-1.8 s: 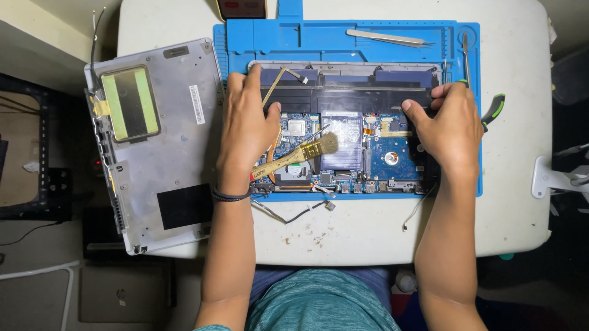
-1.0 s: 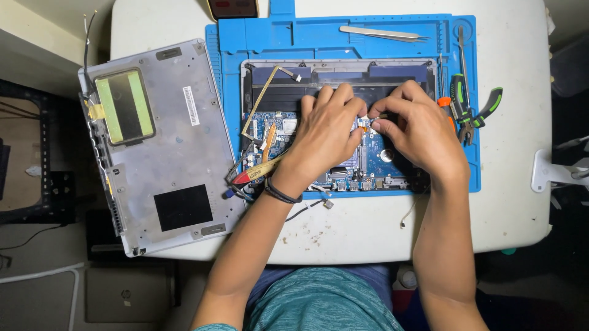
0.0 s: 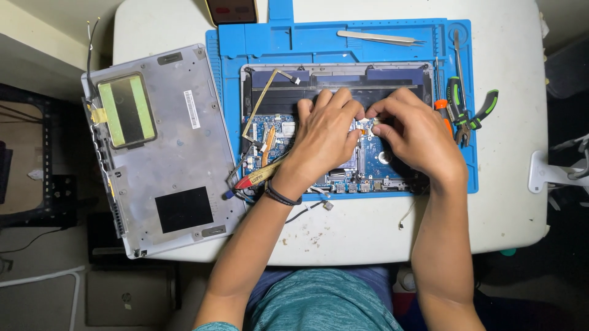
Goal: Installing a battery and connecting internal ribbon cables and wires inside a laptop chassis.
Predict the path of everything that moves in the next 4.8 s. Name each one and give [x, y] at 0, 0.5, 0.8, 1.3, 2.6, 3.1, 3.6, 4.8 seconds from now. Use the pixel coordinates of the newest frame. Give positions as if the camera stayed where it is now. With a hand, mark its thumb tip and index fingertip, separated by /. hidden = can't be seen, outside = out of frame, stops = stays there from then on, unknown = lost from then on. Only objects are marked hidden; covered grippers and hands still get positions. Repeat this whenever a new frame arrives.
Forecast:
black T-shaped laptop battery: [364, 101] [364, 101] [364, 101] [322, 108] [320, 107] [327, 107] [334, 105] [320, 115]
left hand: [355, 135]/[359, 121] [352, 135]/[361, 126] [323, 118]/[336, 101] [240, 97]/[252, 78] [240, 101]/[253, 93] [252, 95]/[249, 69] [298, 98]/[294, 75] [314, 123]/[310, 93]
right hand: [374, 127]/[372, 115] [396, 127]/[400, 116] [409, 109]/[412, 97] [418, 91]/[423, 86] [414, 92]/[434, 74] [414, 95]/[425, 77] [396, 104]/[408, 85] [338, 158]/[339, 115]

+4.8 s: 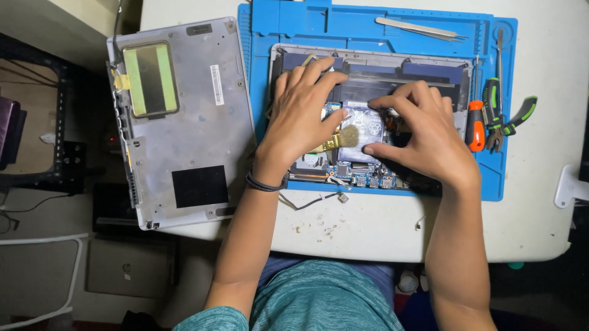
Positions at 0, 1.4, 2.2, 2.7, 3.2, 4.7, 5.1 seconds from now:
paintbrush with red-tipped wooden handle: [324, 144] [410, 95] [421, 81] stops
black precision screwdriver with blue cap: hidden [329, 133] [367, 109] [415, 92] [423, 95] [480, 106] [488, 107]
left hand: [342, 112]/[343, 80] [310, 138]/[319, 137] [347, 83]/[348, 82] [363, 91]/[363, 84] [373, 99]/[376, 93] [363, 91]/[359, 91] [319, 83]/[345, 71]
right hand: [365, 150]/[371, 106] [420, 104]/[426, 97] [407, 130]/[387, 105] [468, 85]/[451, 86] [458, 87]/[444, 91] [546, 104]/[522, 101] [547, 105]/[526, 103]

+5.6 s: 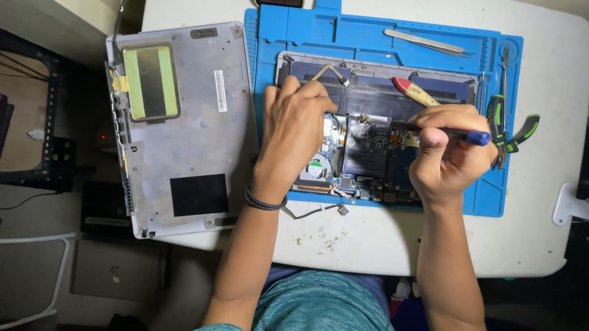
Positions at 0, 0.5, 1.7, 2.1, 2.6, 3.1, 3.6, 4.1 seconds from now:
black precision screwdriver with blue cap: [410, 127] [394, 120] [371, 84] [361, 90] [371, 79] [390, 70] [398, 62] [392, 72]
left hand: [314, 104]/[335, 110] [311, 106]/[332, 112] [307, 116]/[331, 102] [309, 120]/[329, 105] [305, 114]/[332, 105] stops
right hand: [434, 128]/[428, 125] [412, 120]/[411, 119] [385, 64]/[371, 49] [371, 76]/[352, 60] [368, 54]/[385, 34] [407, 38]/[422, 20] [422, 28]/[438, 8] [411, 38]/[425, 27]

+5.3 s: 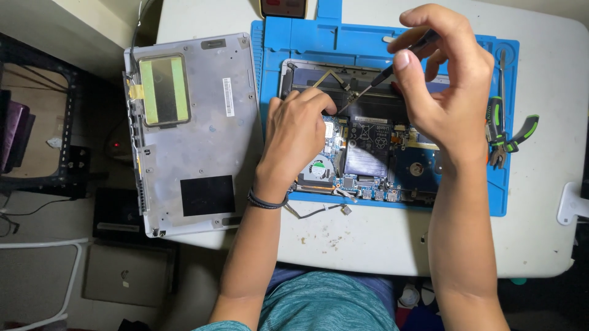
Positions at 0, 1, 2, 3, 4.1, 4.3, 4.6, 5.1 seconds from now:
black precision screwdriver with blue cap: [384, 75] [442, 92] [417, 95] [428, 103] [507, 114] [505, 115] [502, 117] [502, 120]
left hand: [310, 114]/[332, 114] [366, 131]/[372, 119] [358, 101]/[358, 94] [368, 100]/[372, 103] [388, 116]/[382, 118] [387, 117]/[382, 119] [389, 116]/[383, 117] [384, 115]/[380, 113]
right hand: [404, 49]/[408, 22] [482, 74]/[500, 53] [456, 97]/[467, 82] [459, 100]/[470, 92] outside/[583, 107] outside/[579, 107] [585, 108]/[576, 109] [585, 116]/[577, 113]

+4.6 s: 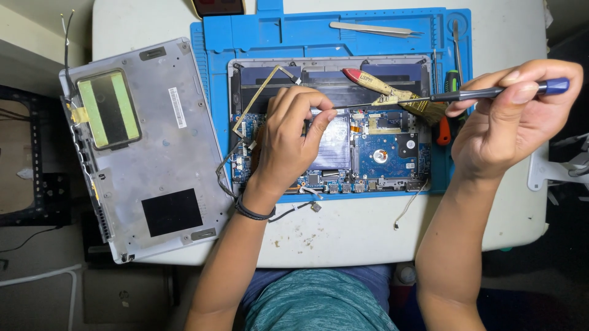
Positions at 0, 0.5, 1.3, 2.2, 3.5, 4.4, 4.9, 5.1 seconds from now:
black precision screwdriver with blue cap: [445, 97] [444, 101] [438, 102] [465, 101] [457, 106] [446, 110] [461, 104] [453, 104]
left hand: [333, 111]/[328, 111] [331, 109]/[325, 108] [318, 114]/[314, 106] [335, 122]/[334, 94] [349, 129]/[342, 121] [341, 119]/[334, 125] [346, 136]/[341, 104] [345, 135]/[341, 106]
right hand: [520, 80]/[516, 81] [520, 89]/[516, 85] [503, 103]/[523, 88] [525, 90]/[537, 74] [525, 99]/[536, 83] [503, 102]/[516, 90] [508, 95]/[521, 85] [499, 94]/[511, 88]

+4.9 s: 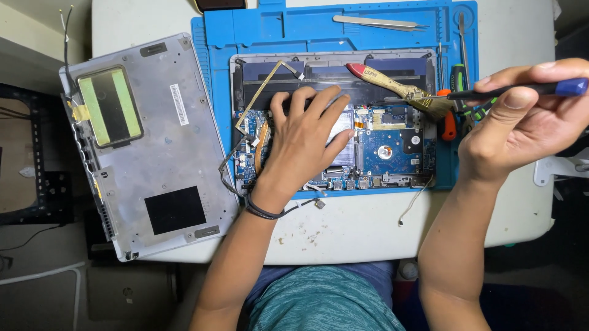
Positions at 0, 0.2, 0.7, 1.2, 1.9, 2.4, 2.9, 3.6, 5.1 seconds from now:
black precision screwdriver with blue cap: [471, 96] [463, 96] [456, 98] [446, 95] [448, 83] [443, 88] [449, 83] [444, 84] [449, 91]
right hand: [521, 85]/[534, 75] [512, 85]/[523, 79] [495, 84]/[512, 79] [477, 87]/[517, 54] [488, 75]/[516, 39] [463, 69]/[505, 55] [501, 71]/[519, 41] [473, 74]/[507, 40] [438, 79]/[478, 69]

